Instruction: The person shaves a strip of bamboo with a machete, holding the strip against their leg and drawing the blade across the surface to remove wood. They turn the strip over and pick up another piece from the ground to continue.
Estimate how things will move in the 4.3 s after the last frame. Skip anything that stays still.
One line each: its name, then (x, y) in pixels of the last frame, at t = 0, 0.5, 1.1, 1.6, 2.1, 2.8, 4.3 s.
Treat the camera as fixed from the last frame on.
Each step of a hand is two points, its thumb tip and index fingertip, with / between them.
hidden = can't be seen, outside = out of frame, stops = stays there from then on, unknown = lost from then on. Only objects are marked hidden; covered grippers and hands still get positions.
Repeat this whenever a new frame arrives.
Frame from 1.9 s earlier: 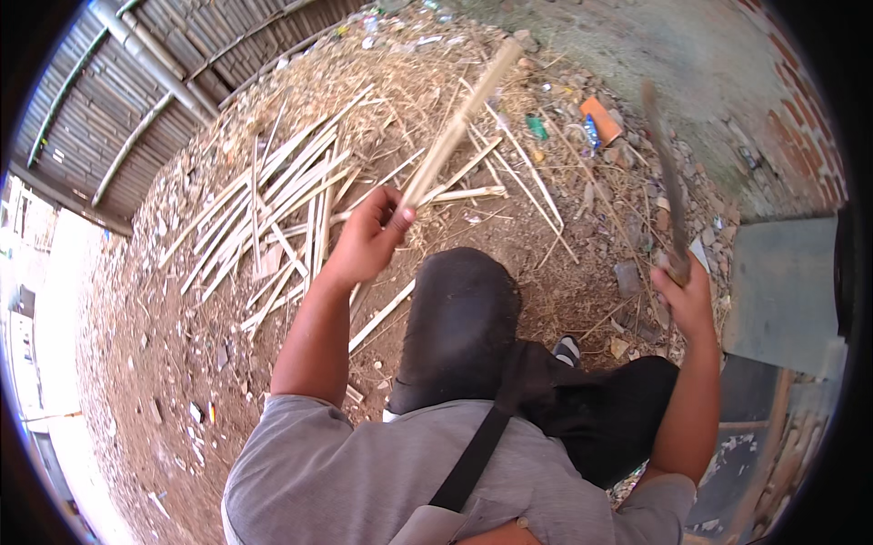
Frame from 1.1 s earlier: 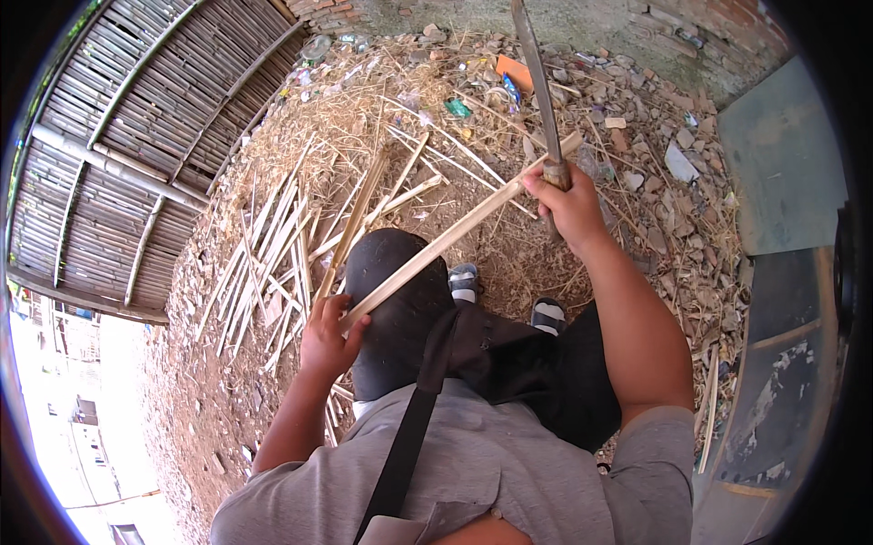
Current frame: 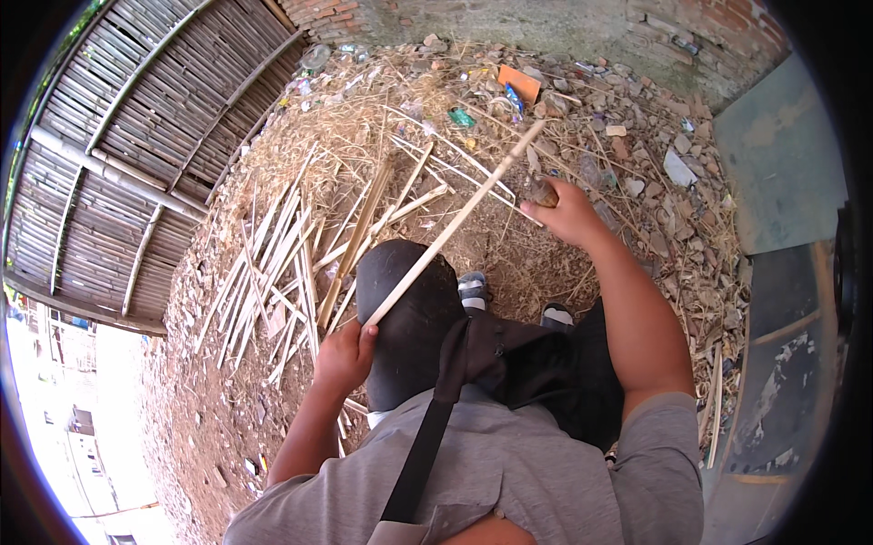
long pale bamboo strip: (453, 226) (455, 254) (441, 265) (451, 265) (454, 270) (449, 276) (446, 282)
machete with wooden handle: (516, 166) (549, 137) (523, 131) (507, 136) (504, 142) (499, 143) (493, 146)
left hand: (371, 328)/(358, 340) (320, 305)/(297, 277) unknown
right hand: (521, 209)/(534, 201) (527, 189)/(534, 191) (514, 196)/(524, 198) (507, 201)/(515, 201) (502, 208)/(513, 209) (500, 209)/(510, 210) (497, 213)/(506, 212)

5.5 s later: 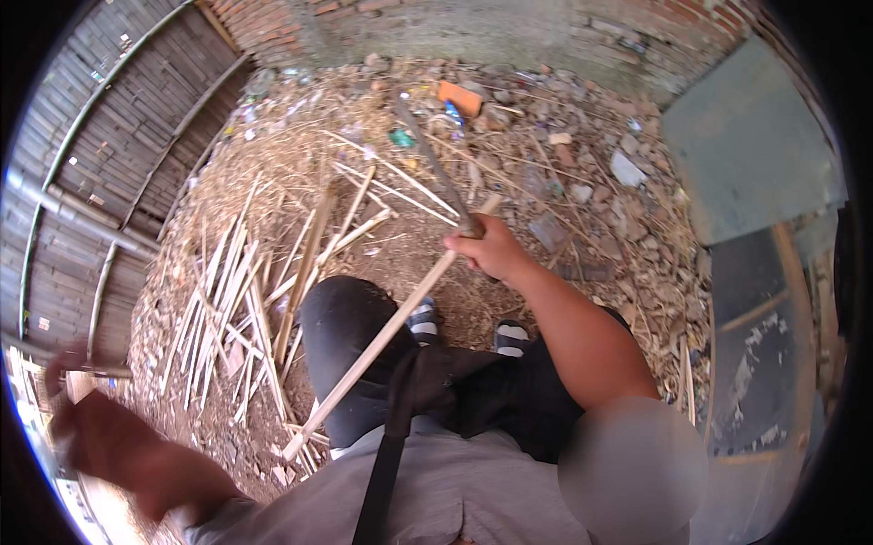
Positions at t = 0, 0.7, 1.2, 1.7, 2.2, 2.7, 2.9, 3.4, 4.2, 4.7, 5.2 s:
long pale bamboo strip: (391, 327) (416, 303) (395, 271) (400, 268) (406, 283) (411, 284) (397, 289) (380, 303) (385, 305) (388, 306) (398, 296)
machete with wooden handle: (441, 172) (464, 146) (411, 211) (411, 216) (441, 219) (454, 206) (461, 165) (467, 161) (448, 136) (457, 165) (455, 165)
left hand: outside/(62, 418) (345, 411)/(326, 405) (323, 387)/(314, 398) (327, 383)/(318, 391) (329, 384)/(316, 392) (326, 384)/(311, 390) (317, 375)/(300, 381) (222, 327)/(211, 313) (498, 416)/(437, 251) (771, 444)/(765, 281) (722, 518)/(784, 336)
right hand: (442, 245)/(451, 243) (461, 227)/(468, 228) (471, 253)/(479, 236) (465, 264)/(478, 252) (467, 257)/(479, 244) (460, 255)/(474, 247) (462, 237)/(470, 237) (465, 227)/(468, 229) (456, 231)/(456, 231) stops

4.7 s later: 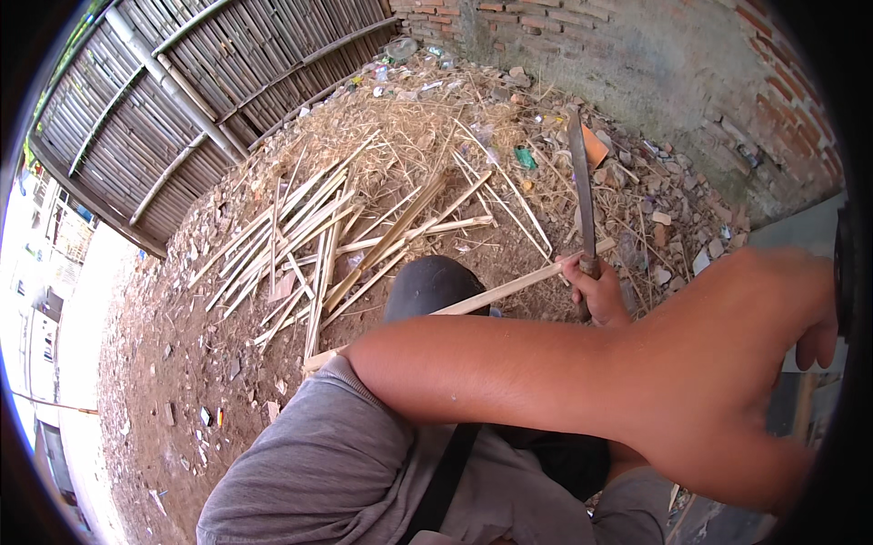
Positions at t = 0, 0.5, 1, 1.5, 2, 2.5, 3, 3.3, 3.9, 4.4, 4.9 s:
long pale bamboo strip: (475, 302) (487, 297) (491, 293) (485, 297) (474, 303) (465, 306) (487, 296) (488, 281) (485, 282) (485, 285) (488, 293)
machete with wooden handle: (585, 204) (584, 203) (581, 204) (581, 207) (582, 211) (580, 208) (562, 223) (479, 287) (507, 271) (535, 259) (545, 255)
left hand: (787, 457)/(805, 350) (761, 495)/(809, 375) (722, 510)/(782, 387) (710, 508)/(772, 390) (741, 488)/(789, 377) (464, 361)/(455, 317) (381, 361)/(363, 357) (384, 357)/(367, 361) (384, 352)/(364, 358) (385, 351)/(364, 357) (385, 349)/(364, 351)
right hand: (566, 264)/(562, 264) (565, 263)/(560, 263) (568, 258)/(561, 262) (562, 267)/(561, 265) (564, 264)/(560, 265) (563, 269)/(564, 268) (559, 273)/(570, 258) (541, 314)/(549, 296) (543, 312)/(552, 301) (550, 306)/(558, 293) (553, 301)/(564, 293)

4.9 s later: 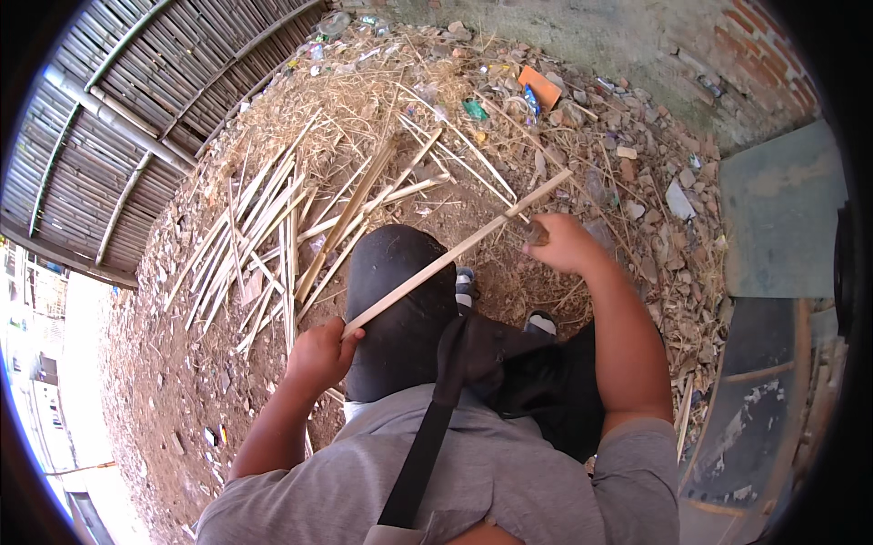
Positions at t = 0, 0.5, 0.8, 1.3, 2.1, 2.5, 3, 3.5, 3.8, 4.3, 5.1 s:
machete with wooden handle: (507, 206) (518, 194) (449, 231) (456, 224) (526, 193) (450, 229) (455, 228) (483, 214) (534, 178) (540, 181) (526, 201)
right hand: (524, 253)/(534, 242) (532, 240)/(542, 225) (511, 262)/(522, 250) (514, 261)/(525, 250) (534, 244)/(543, 232) (509, 271)/(518, 255) (512, 271)/(521, 247) (531, 259)/(541, 242) (547, 231)/(556, 223) (549, 233)/(559, 225) (545, 249)/(556, 235)

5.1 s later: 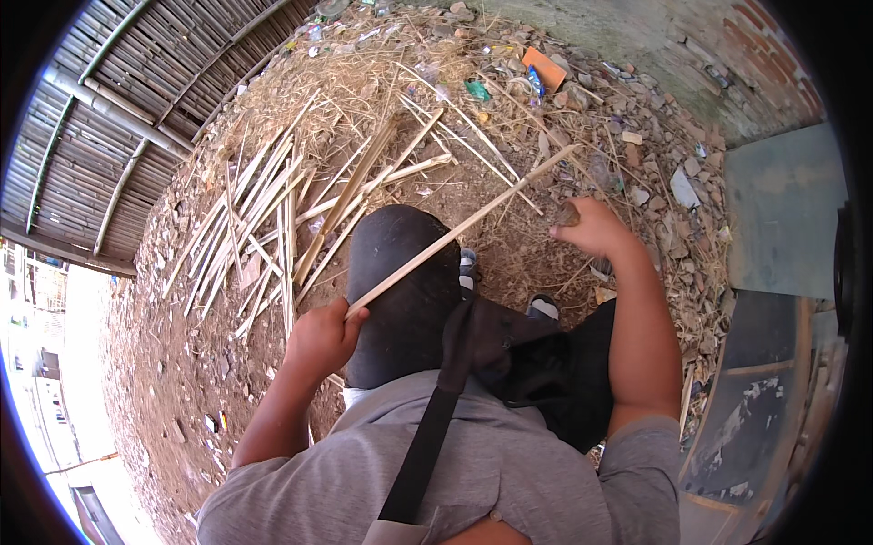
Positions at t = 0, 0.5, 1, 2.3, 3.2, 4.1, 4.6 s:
machete with wooden handle: (535, 183) (555, 177) (540, 181) (541, 174) (491, 200) (559, 165) (549, 163)
right hand: (554, 233)/(565, 218) (568, 225)/(579, 212) (559, 226)/(570, 210) (555, 222)/(565, 206) (540, 249)/(549, 229) (568, 215)/(579, 203) (562, 219)/(573, 200)

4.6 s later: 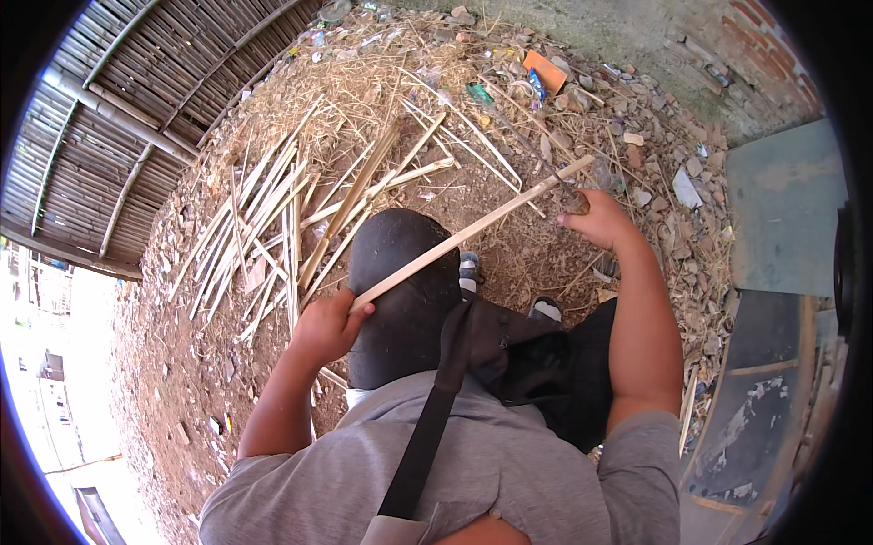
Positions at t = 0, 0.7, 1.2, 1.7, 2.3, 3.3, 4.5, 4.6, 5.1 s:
machete with wooden handle: (546, 165) (543, 175) (556, 159) (527, 182) (544, 172) (500, 206) (519, 194) (541, 173) (524, 186)
right hand: (559, 219)/(571, 201) (561, 220)/(572, 207) (565, 210)/(576, 198) (548, 227)/(557, 217) (556, 224)/(565, 210) (537, 247)/(543, 227) (539, 238)/(549, 221) (554, 226)/(565, 218) (545, 235)/(551, 224)

